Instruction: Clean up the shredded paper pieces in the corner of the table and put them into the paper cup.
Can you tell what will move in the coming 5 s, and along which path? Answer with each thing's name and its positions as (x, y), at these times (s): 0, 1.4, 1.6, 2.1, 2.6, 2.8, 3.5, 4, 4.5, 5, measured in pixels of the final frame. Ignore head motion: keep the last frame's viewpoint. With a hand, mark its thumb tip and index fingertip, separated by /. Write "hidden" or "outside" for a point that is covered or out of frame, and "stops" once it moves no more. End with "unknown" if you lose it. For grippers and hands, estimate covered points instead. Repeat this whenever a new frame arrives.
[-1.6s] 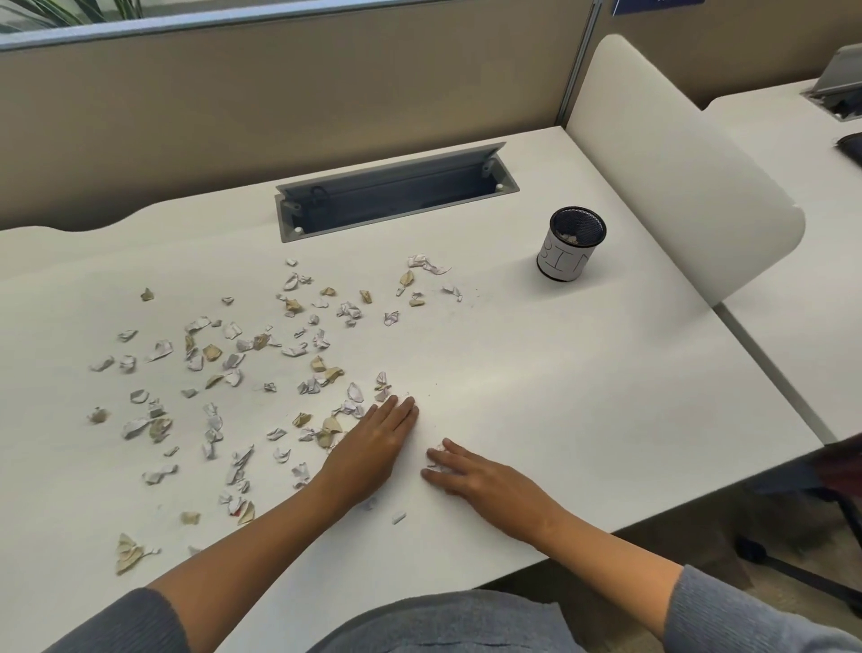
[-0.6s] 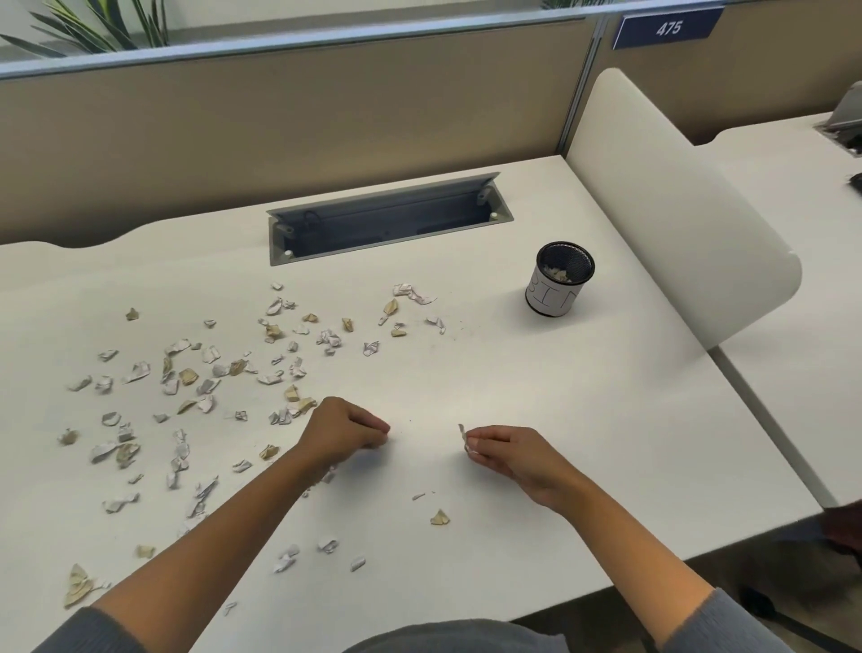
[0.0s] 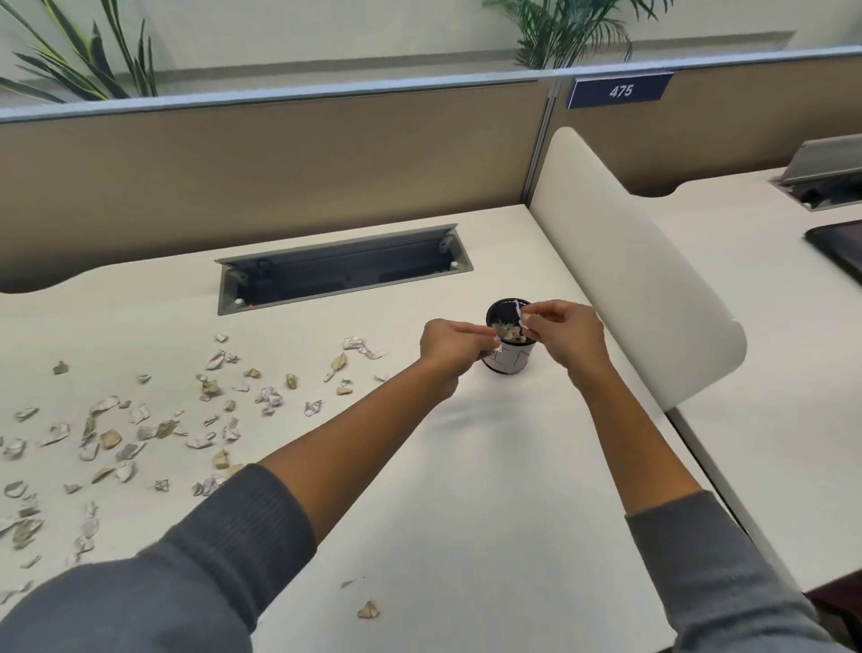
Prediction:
bunch of white paper scraps: (352, 358) (369, 358) (380, 358) (380, 394) (380, 431) (393, 445) (403, 495) (417, 506) (417, 509) (431, 498)
left hand: (500, 346)/(497, 336) (377, 358)/(348, 332) (393, 365)/(376, 333) (378, 397)/(386, 403) (375, 433)/(376, 431) (384, 445)/(390, 442) (364, 469)/(377, 459) (374, 629)/(354, 575) (361, 605)/(371, 599) (357, 460)/(358, 434)
right hand: (526, 319)/(524, 315) (455, 350)/(443, 340) (452, 362)/(441, 353) (444, 392)/(432, 385) (425, 426)/(413, 419) (419, 427)/(400, 428) (406, 473)/(383, 464) (417, 484)/(398, 475) (415, 485)/(403, 477) (427, 472)/(416, 464)

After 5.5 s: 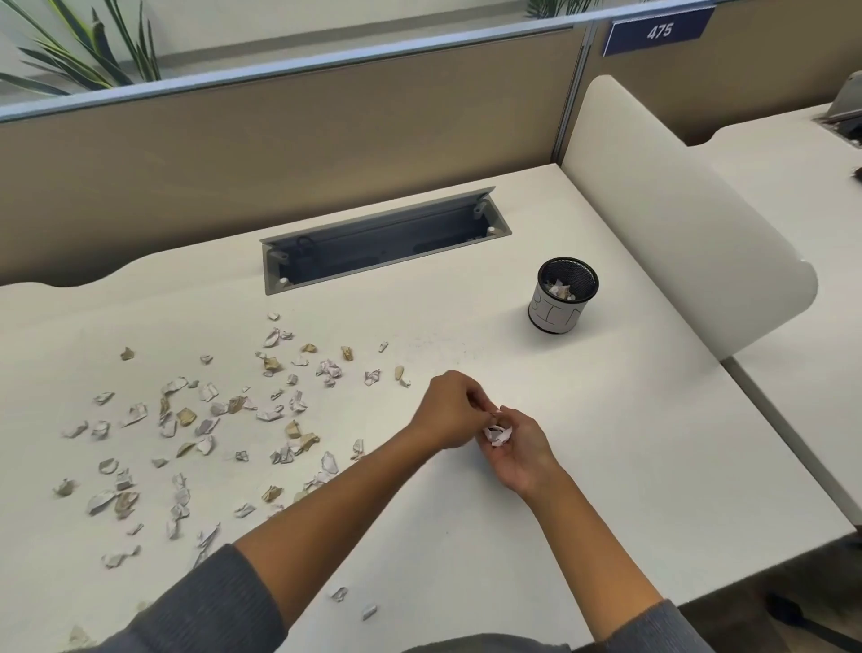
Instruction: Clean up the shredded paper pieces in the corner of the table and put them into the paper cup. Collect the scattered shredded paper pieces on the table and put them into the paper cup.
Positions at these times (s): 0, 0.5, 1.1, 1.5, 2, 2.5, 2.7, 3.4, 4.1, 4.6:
bunch of white paper scraps: (497, 434) (522, 379) (571, 285) hidden hidden hidden hidden hidden hidden hidden
bunch of crumpled paper scraps: (329, 370) (329, 370) (329, 370) (329, 370) (331, 370) (332, 403) (333, 418) (335, 475) (378, 470) (415, 465)
left hand: (489, 418)/(488, 417) (474, 366)/(488, 364) (453, 380)/(467, 380) (395, 388)/(409, 382) (328, 390)/(323, 361) (332, 401)/(339, 375) (329, 415)/(333, 401) (333, 490)/(334, 461) (318, 485)/(325, 474) (402, 455)/(404, 448)
right hand: (496, 413)/(486, 407) (524, 360)/(514, 348) (597, 255)/(570, 248) (588, 260)/(564, 248) (418, 378)/(418, 353) (354, 381)/(353, 344) (349, 395)/(337, 369) (355, 478)/(341, 459) (385, 475)/(388, 472) (409, 450)/(391, 448)

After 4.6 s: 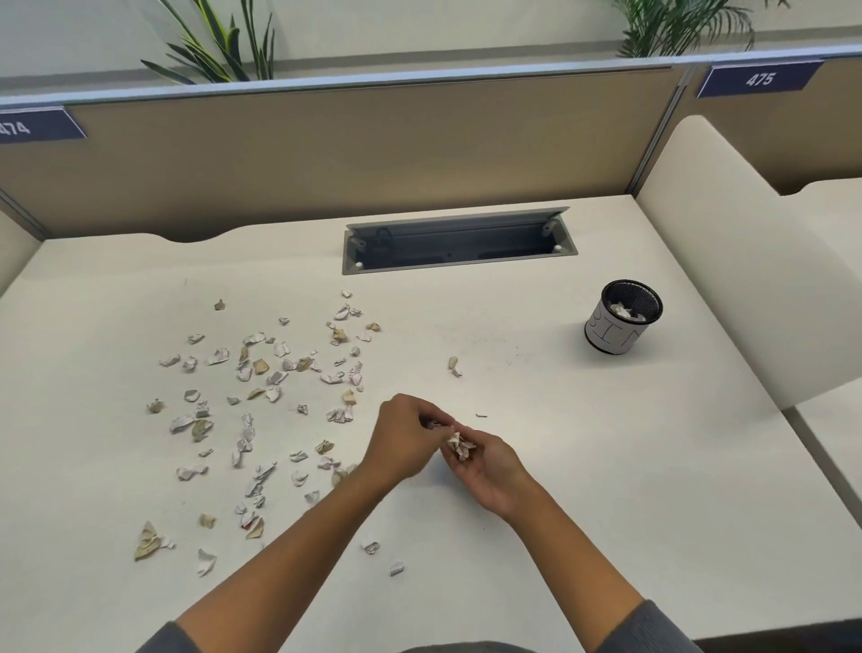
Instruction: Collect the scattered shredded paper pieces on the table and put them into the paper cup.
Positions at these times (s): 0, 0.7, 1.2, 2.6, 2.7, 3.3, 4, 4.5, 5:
bunch of crumpled paper scraps: (459, 444) (499, 425) (602, 327) hidden hidden hidden hidden hidden hidden
bunch of white and tan paper scraps: hidden hidden hidden hidden hidden (335, 478) (326, 472) (334, 457) (355, 452)
bunch of white paper scraps: (390, 466) (390, 466) (390, 466) (390, 466) (390, 466) (368, 475) (359, 472) (406, 449) (458, 423)
left hand: (452, 430)/(455, 424) (473, 361)/(496, 367) (455, 358)/(476, 359) (383, 395)/(398, 389) (370, 407)/(384, 402) (334, 526)/(308, 447) (347, 489)/(327, 434) (347, 465)/(334, 453) (356, 452)/(352, 457)
right hand: (456, 429)/(440, 425) (499, 410)/(483, 398) (601, 312)/(598, 303) (500, 407)/(496, 392) (485, 422)/(483, 404) (336, 496)/(369, 446) (351, 473)/(351, 466) (396, 453)/(396, 452) (452, 426)/(445, 424)

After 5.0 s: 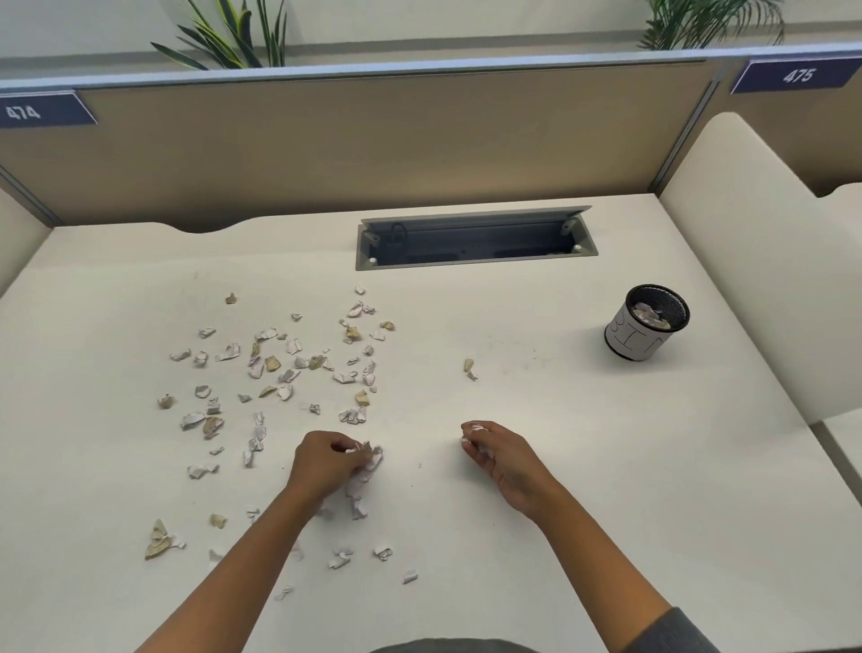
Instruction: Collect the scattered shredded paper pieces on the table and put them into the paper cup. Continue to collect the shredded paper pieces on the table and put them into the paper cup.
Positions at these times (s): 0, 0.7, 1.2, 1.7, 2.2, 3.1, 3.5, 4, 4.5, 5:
bunch of white and tan paper scraps: (368, 455) (493, 403) (604, 355) (664, 305) (656, 307) hidden hidden hidden hidden hidden
bunch of white paper scraps: (475, 429) (671, 324) (655, 305) hidden hidden hidden hidden hidden hidden hidden
left hand: (369, 455)/(365, 460) (495, 410)/(498, 410) (605, 361)/(601, 360) (666, 311)/(640, 303) (651, 278)/(651, 278) (454, 389)/(470, 356) (465, 390)/(477, 375) (445, 398)/(454, 407) (543, 373)/(546, 373) (646, 277)/(653, 276)
right hand: (468, 431)/(462, 430) (665, 326)/(665, 322) (676, 303)/(672, 294) (707, 303)/(702, 295) (689, 308)/(681, 297) (473, 439)/(460, 404) (506, 455)/(474, 434) (532, 454)/(520, 457) (638, 349)/(634, 342) (676, 307)/(666, 288)

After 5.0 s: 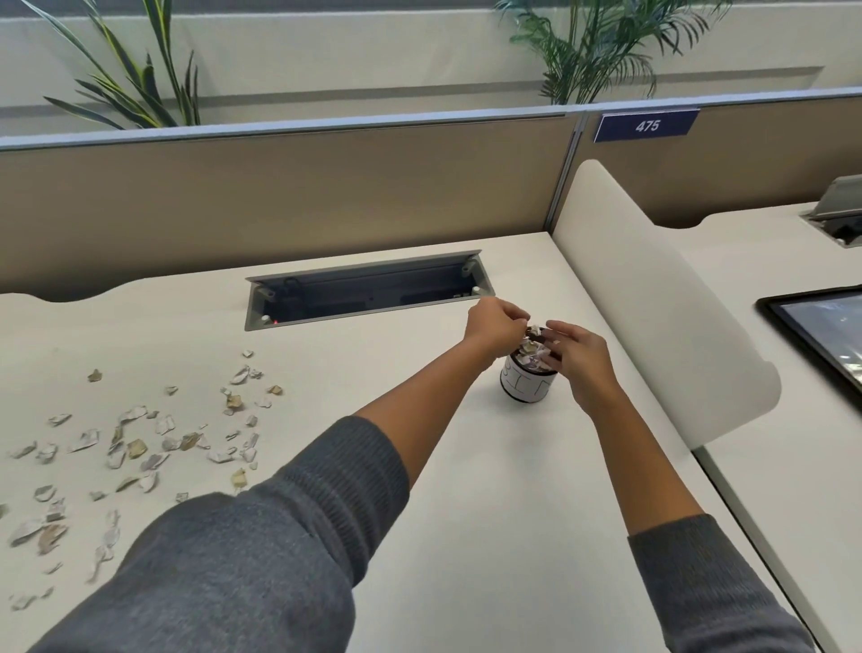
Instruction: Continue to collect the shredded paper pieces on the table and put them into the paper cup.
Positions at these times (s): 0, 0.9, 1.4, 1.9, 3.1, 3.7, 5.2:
bunch of white and tan paper scraps: (236, 401) (236, 401) (238, 404) (243, 416) (228, 507) (262, 500) (515, 359)
small pinch of paper scraps: hidden hidden hidden hidden (249, 499) (336, 476) (542, 348)
left hand: (518, 324)/(526, 322) (311, 398)/(327, 387) (245, 410)/(231, 380) (227, 416)/(243, 414) (195, 519)/(208, 526) (259, 511)/(258, 501) (509, 374)/(505, 367)
right hand: (554, 350)/(545, 330) (403, 381)/(390, 367) (284, 386)/(282, 365) (249, 375)/(237, 353) (265, 514)/(256, 507) (340, 480)/(341, 478) (558, 339)/(549, 329)

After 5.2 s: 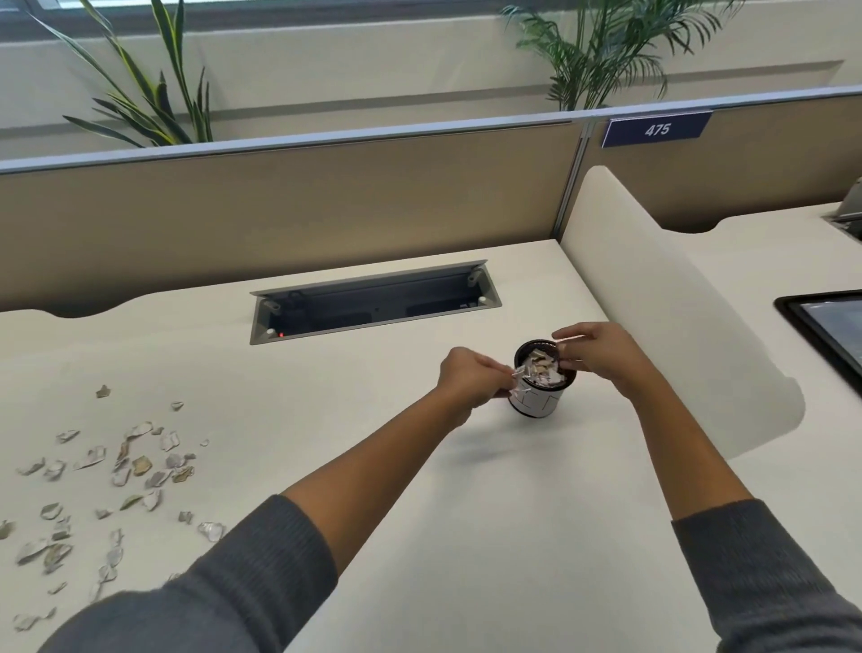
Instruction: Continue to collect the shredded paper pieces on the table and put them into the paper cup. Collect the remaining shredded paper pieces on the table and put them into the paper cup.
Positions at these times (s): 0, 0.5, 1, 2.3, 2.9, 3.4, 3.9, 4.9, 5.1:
bunch of white and tan paper scraps: (520, 374) (546, 358) hidden hidden hidden hidden hidden hidden hidden
bunch of white and tan paper scraps: hidden hidden hidden hidden outside outside outside (128, 621) (133, 610)
bunch of white paper scraps: hidden hidden hidden (228, 643) (214, 628) (201, 649) outside (239, 624) (260, 581)
left hand: (514, 391)/(510, 383) (535, 353)/(540, 353) (491, 364)/(493, 356) outside/(217, 610) outside/(95, 634) outside/(135, 597) outside/(95, 611) (118, 629)/(109, 638) (138, 594)/(126, 632)
right hand: (565, 353)/(555, 343) (577, 351)/(570, 343) (551, 368)/(534, 357) outside outside/(190, 599) outside/(156, 638) outside (199, 641)/(200, 645) (231, 598)/(230, 607)

